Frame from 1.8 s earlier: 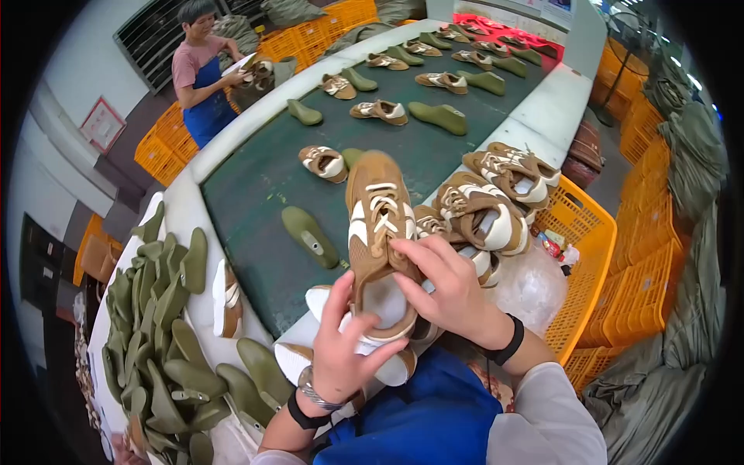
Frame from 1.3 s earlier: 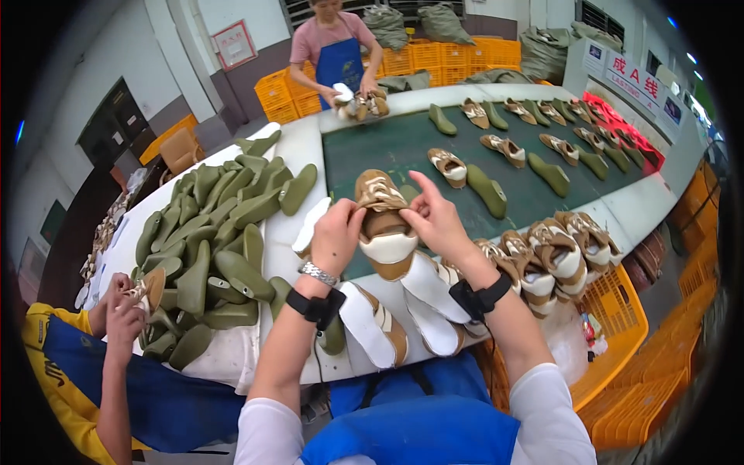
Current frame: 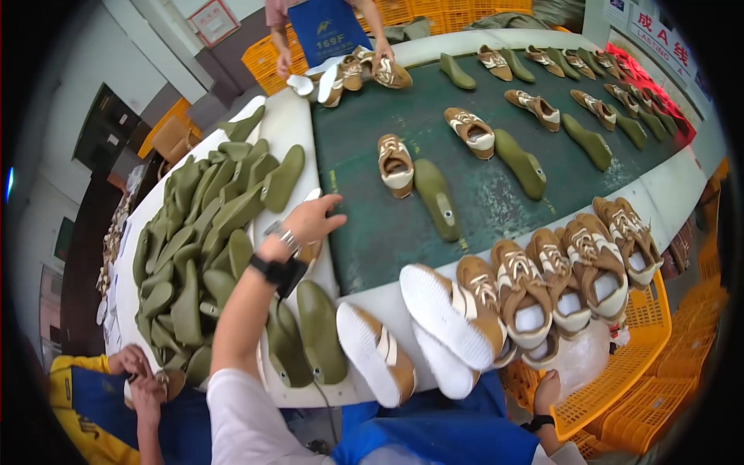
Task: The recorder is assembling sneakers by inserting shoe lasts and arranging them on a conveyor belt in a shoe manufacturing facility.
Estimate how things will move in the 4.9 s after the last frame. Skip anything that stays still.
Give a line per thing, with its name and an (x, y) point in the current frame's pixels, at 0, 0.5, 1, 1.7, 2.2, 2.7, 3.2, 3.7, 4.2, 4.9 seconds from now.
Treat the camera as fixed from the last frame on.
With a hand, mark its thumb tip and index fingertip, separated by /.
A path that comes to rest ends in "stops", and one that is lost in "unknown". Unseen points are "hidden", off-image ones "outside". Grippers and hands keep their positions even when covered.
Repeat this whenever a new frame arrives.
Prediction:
green shoe last: (321, 331) (315, 319) (313, 333) (338, 229) (343, 219) (350, 221) stops
brown sneaker with white stripes: (163, 385) (163, 385) (163, 385) (163, 385) (163, 385) (360, 170) (362, 162) (358, 283) outside (223, 448)
left hand: (342, 221)/(338, 200) (333, 358)/(311, 333) (313, 368)/(297, 343) (329, 235)/(320, 211) (346, 229)/(328, 214) (374, 202)/(359, 184) (386, 206)/(366, 187) (297, 273)/(306, 258) (303, 380)/(293, 376) (331, 372)/(313, 351)
right hand: (553, 369)/(549, 374) (533, 367)/(542, 363) (532, 365)/(536, 366) (525, 366)/(533, 365) (532, 370)/(539, 369) (531, 371)/(537, 371) (528, 373)/(536, 376) (547, 385)/(550, 376) (400, 409)/(390, 394) (355, 362)/(360, 353)

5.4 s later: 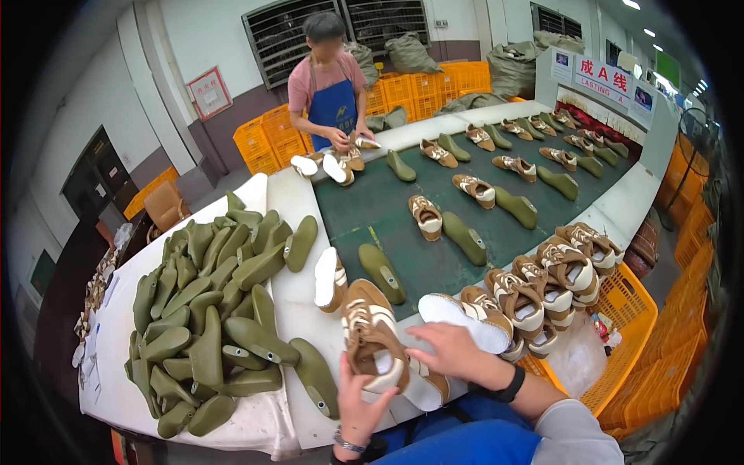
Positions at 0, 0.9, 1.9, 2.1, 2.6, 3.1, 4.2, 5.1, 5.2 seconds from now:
brown sneaker with white stripes: (372, 337) (344, 236) (396, 250) stops
brown sneaker with white stripes: (465, 320) (459, 318) (432, 329) (431, 322) (446, 331) (458, 322) (477, 311) (462, 326) (459, 323)
left hand: (395, 390)/(373, 380) (347, 261)/(336, 251) (425, 356)/(412, 327) (429, 356)/(409, 326) (439, 353)/(415, 325) (440, 348)/(422, 332) (439, 338)/(439, 317) (443, 358)/(436, 324) (434, 375)/(409, 339)
right hand: (413, 353)/(413, 332) (464, 356)/(458, 337) (437, 405)/(426, 388) (460, 396)/(456, 382) (466, 345)/(463, 328) (470, 348)/(457, 333) (497, 332)/(494, 316) (477, 341)/(471, 323) (472, 340)/(467, 322)

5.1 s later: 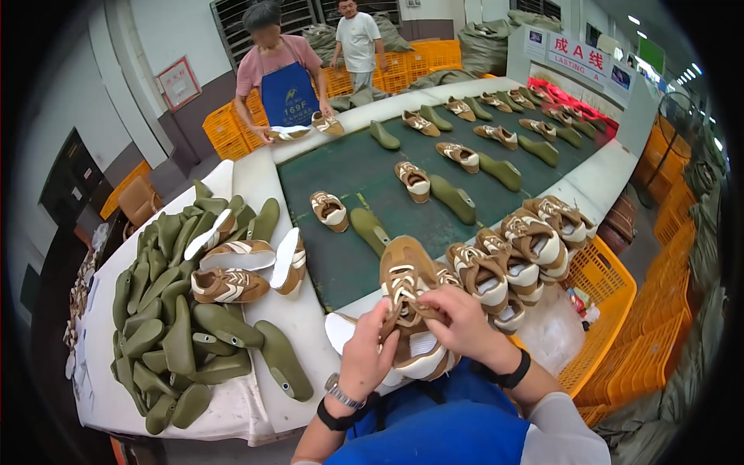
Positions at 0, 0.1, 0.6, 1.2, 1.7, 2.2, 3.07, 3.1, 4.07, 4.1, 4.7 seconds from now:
brown sneaker with white stripes: (412, 302) (408, 299) (407, 293) (369, 310) (394, 299) (437, 292) (336, 344) (334, 343) (329, 353) stops
brown sneaker with white stripes: (288, 262) (288, 262) (288, 262) (288, 262) (288, 262) (288, 260) (281, 330) stops
brown sneaker with white stripes: (229, 286) (229, 286) (229, 286) (229, 286) (229, 286) (229, 286) (229, 286) (229, 286) (242, 318) (237, 321) (152, 335)
left hand: (397, 336)/(386, 301) (390, 354)/(359, 317) (417, 361)/(402, 325) (353, 337)/(350, 326) (381, 322)/(375, 309) (298, 289)/(280, 273) (269, 326)/(266, 332) (268, 323)/(266, 330) (244, 359)/(231, 357) (239, 363)/(229, 365) (164, 361)/(148, 358)
right hand: (431, 317)/(423, 299) (427, 317)/(419, 298) (407, 327)/(404, 307) (389, 352)/(376, 333) (409, 374)/(408, 349) (449, 348)/(466, 328) (358, 391)/(358, 372) (356, 391)/(355, 374) (257, 305)/(253, 287) (252, 304)/(248, 289) (157, 375)/(143, 365)

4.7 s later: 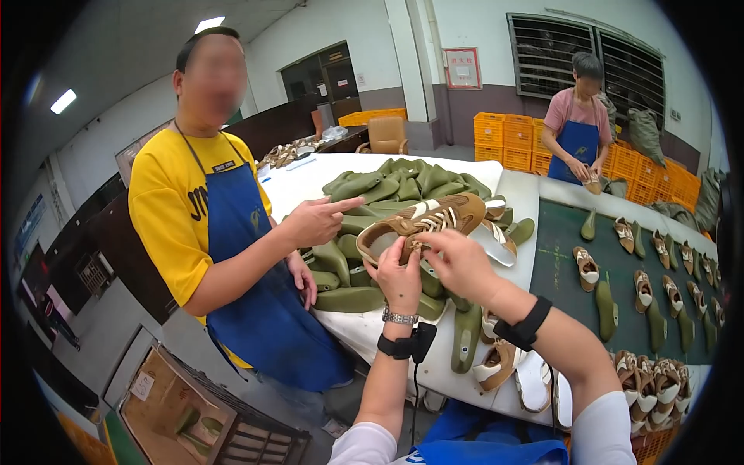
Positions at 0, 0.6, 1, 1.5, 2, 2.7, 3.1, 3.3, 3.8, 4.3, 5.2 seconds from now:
brown sneaker with white stripes: (421, 228) (410, 235) (500, 311) (551, 325) (572, 333) (596, 306) (586, 307) (619, 318) hidden (700, 356) (663, 330)
green shoe last: (465, 337) (465, 337) (465, 337) (465, 337) (465, 337) (465, 337) (465, 337) (465, 337) (457, 331) (548, 286) (579, 276)
left hand: (416, 251)/(402, 238) (407, 258)/(395, 242) (493, 326)/(493, 308) (536, 345)/(540, 326) (542, 352)/(545, 333) (561, 378)/(580, 342) (555, 415)/(583, 363) (536, 410)/(568, 378) (446, 349)/(443, 321) (531, 291)/(538, 264) (588, 302)/(592, 288)
right hand: (430, 253)/(424, 237) (421, 260)/(404, 230) (534, 367)/(518, 347) (557, 371)/(553, 344) (603, 356)/(606, 339) (571, 382)/(612, 329) (576, 377)/(607, 323) (623, 382)/(645, 340) unknown

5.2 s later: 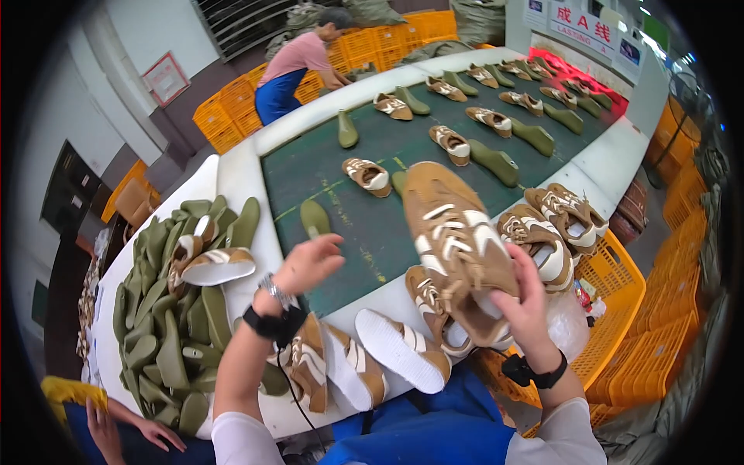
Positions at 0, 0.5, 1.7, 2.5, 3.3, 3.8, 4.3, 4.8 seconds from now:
brown sneaker with white stripes: (463, 253) (205, 380) hidden hidden (202, 402) (273, 371) (261, 338) (236, 354)
left hand: (340, 263)/(338, 237) (224, 382)/(198, 375) unknown
right hand: (493, 296)/(505, 245) (249, 380)/(218, 344) unknown

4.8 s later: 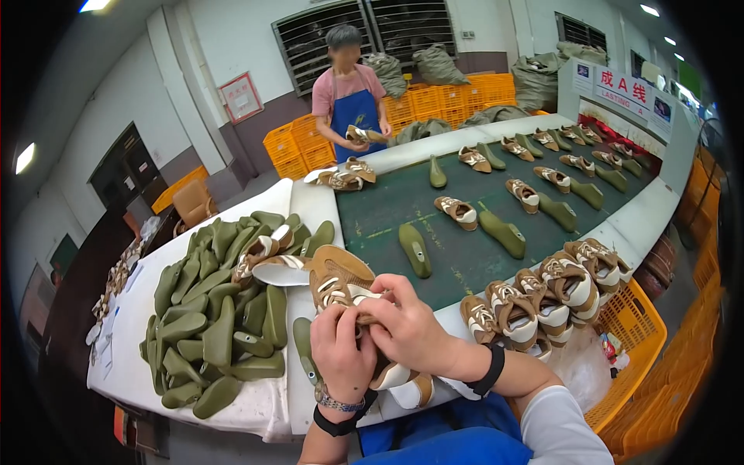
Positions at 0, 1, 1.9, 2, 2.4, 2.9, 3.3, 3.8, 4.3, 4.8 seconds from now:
brown sneaker with white stripes: (349, 302) (380, 326) (588, 260) (578, 258) (570, 265) (435, 209) (389, 251) (392, 243) stops
green shoe last: (306, 346) (306, 346) (308, 352) (306, 353) (299, 291) (307, 336) (278, 367) (310, 372) (313, 379) (317, 368)
left hand: (363, 325)/(357, 309) (386, 362)/(340, 324) (315, 376)/(296, 357) (306, 375)/(290, 358) (280, 306)/(275, 289) (287, 358)/(283, 344) (269, 396)/(261, 385) (309, 397)/(295, 381) (325, 402)/(304, 380) (362, 398)/(349, 376)
right hand: (374, 320)/(360, 304) (399, 352)/(386, 338) (620, 293)/(608, 281) (611, 296)/(598, 285) (595, 327)/(598, 305) (461, 229)/(468, 216) (389, 264)/(393, 257) (410, 278)/(396, 273) (508, 440)/(501, 437) (462, 397)/(454, 363)

